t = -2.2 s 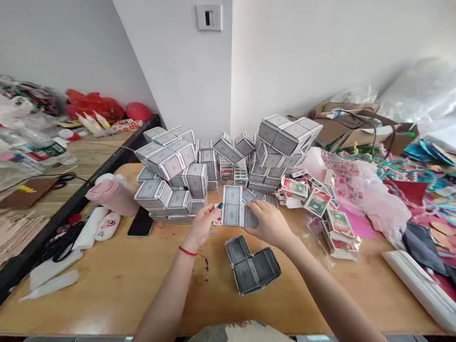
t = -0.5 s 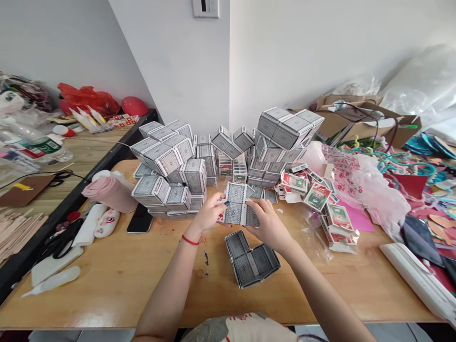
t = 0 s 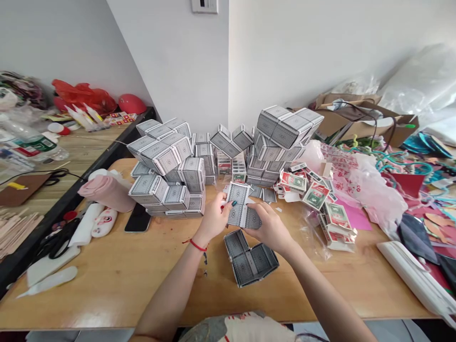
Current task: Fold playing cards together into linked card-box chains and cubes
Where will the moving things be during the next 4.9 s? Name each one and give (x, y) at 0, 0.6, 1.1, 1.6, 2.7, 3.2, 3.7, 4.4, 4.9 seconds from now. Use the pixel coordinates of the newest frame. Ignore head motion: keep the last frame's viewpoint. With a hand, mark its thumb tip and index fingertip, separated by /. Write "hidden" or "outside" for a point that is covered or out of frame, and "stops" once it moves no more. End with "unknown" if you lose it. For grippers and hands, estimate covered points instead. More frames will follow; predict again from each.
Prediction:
linked grey playing-card chain: (241, 209) (240, 209) (240, 207) (240, 208) (237, 232) (222, 213) (222, 217) (219, 224) (215, 225)
left hand: (233, 202)/(232, 203) (234, 206)/(235, 202) (224, 201)/(226, 207) (224, 204)/(220, 216) (236, 216)/(236, 211) (210, 189)/(213, 178) (212, 183)/(231, 186) (209, 186)/(221, 184) (207, 187)/(215, 189)
right hand: (247, 226)/(246, 209) (247, 227)/(244, 213) (246, 226)/(247, 208) (246, 227)/(247, 210) (245, 212)/(245, 216) (238, 213)/(239, 213) (236, 217)/(233, 229) (234, 224)/(236, 242) (234, 226)/(232, 244)

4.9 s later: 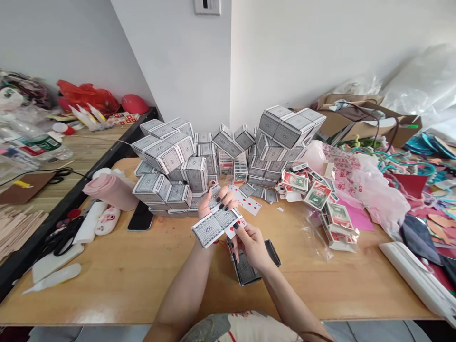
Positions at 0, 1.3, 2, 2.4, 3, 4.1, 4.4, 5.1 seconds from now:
linked grey playing-card chain: (217, 223) (221, 223) (233, 215) (238, 219) (237, 218) (233, 219) (234, 222) (231, 217)
left hand: (210, 186)/(217, 188) (227, 202)/(225, 191) (238, 203)/(235, 192) (241, 210)/(242, 201) (241, 208)/(241, 202) (237, 206)/(241, 203) (238, 208)/(243, 205) (231, 205)/(234, 200)
right hand: (237, 225)/(234, 243) (237, 224)/(235, 246) (252, 211)/(257, 223) (259, 201)/(258, 216) (254, 207)/(252, 216) (249, 214)/(237, 216) (247, 214)/(247, 227) (246, 202)/(249, 219)

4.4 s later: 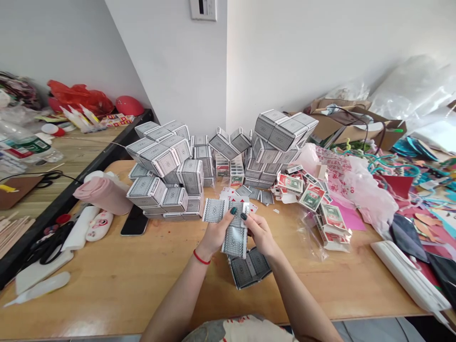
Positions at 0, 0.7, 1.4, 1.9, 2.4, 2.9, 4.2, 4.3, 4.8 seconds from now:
linked grey playing-card chain: (231, 225) (227, 220) (217, 205) (216, 202) (218, 203) (220, 203) (232, 202) stops
red diamonds playing card: (252, 208) (249, 210) (247, 210) (248, 215) (242, 225) (241, 226) (252, 215) stops
left hand: (234, 211)/(240, 208) (228, 208)/(231, 203) (218, 202)/(218, 198) (218, 199)/(219, 196) (221, 199)/(225, 204) (223, 199)/(226, 202) (231, 216)/(235, 210) (233, 217)/(237, 211) (237, 219)/(240, 214)
right hand: (244, 216)/(244, 229) (243, 205)/(245, 221) (251, 212)/(255, 216) (255, 216)/(254, 224) (250, 224)/(244, 229) (248, 224)/(248, 232) (254, 209)/(258, 213) (254, 209)/(257, 213) (250, 209)/(253, 214)

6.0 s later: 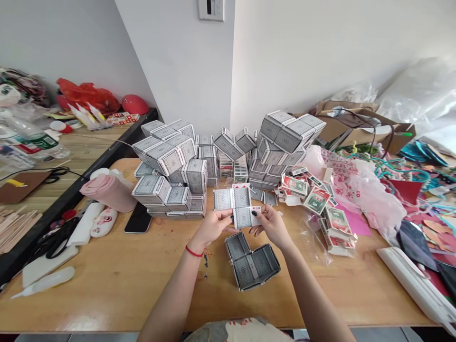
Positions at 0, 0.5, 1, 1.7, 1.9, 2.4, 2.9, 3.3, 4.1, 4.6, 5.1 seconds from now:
linked grey playing-card chain: (237, 203) (236, 203) (233, 201) (235, 201) (238, 198) (238, 201) (211, 203) (262, 204) (272, 205) (266, 204) (266, 204)
two of diamonds playing card: hidden hidden hidden hidden hidden hidden (231, 200) (231, 197) (231, 201) (241, 211) (243, 213)
left hand: (238, 219)/(244, 213) (242, 218)/(240, 228) (238, 213)/(239, 218) (241, 216)/(244, 216) (242, 214)/(241, 210) (249, 224)/(239, 223) (227, 213)/(223, 215) (231, 206)/(232, 204) (224, 208)/(224, 198) (233, 215)/(234, 210) (235, 216)/(235, 210)
right hand: (254, 211)/(259, 216) (253, 214)/(249, 213) (249, 215)/(247, 205) (248, 212)/(240, 214) (241, 218)/(238, 226) (238, 227)/(238, 235) (227, 225)/(226, 234) (263, 219)/(264, 223) (273, 224)/(269, 220) (271, 221)/(268, 214) (271, 222)/(267, 213)

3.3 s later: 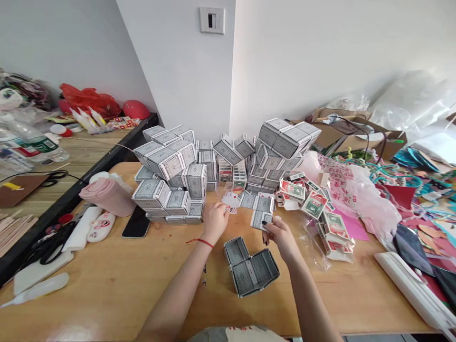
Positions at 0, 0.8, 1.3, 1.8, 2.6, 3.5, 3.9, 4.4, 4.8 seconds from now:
linked grey playing-card chain: (261, 208) (271, 210) (265, 208) (265, 209) (264, 210) (258, 211) (254, 211) (253, 209) (248, 208)
two of diamonds playing card: (230, 201) (230, 205) (241, 215) (242, 217) (240, 219) (241, 229) (239, 231) (234, 226) (230, 223)
left hand: (231, 210)/(231, 209) (223, 213)/(223, 202) (232, 219)/(234, 214) (235, 220)/(235, 214) (230, 223)/(233, 217) (230, 231)/(237, 234) (227, 235)/(231, 241) (230, 224)/(231, 221) (232, 218)/(227, 217)
right hand: (262, 223)/(263, 227) (272, 228)/(268, 225) (270, 225)/(267, 218) (270, 226)/(266, 218) (270, 227)/(265, 218) (265, 224)/(263, 218) (262, 224)/(261, 220) (257, 222)/(257, 219) (253, 221)/(252, 219)

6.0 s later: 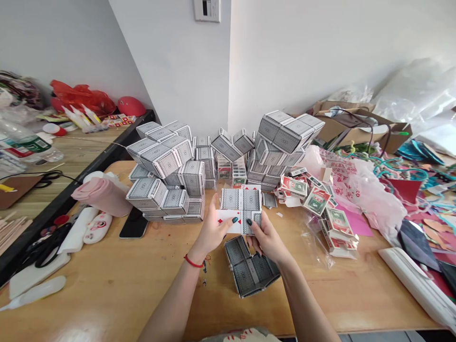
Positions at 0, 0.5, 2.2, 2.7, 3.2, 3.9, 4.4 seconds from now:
left hand: (232, 217)/(216, 194) (238, 217)/(225, 192) (237, 219)/(236, 233) (239, 219)/(235, 235) (235, 216)/(229, 232) stops

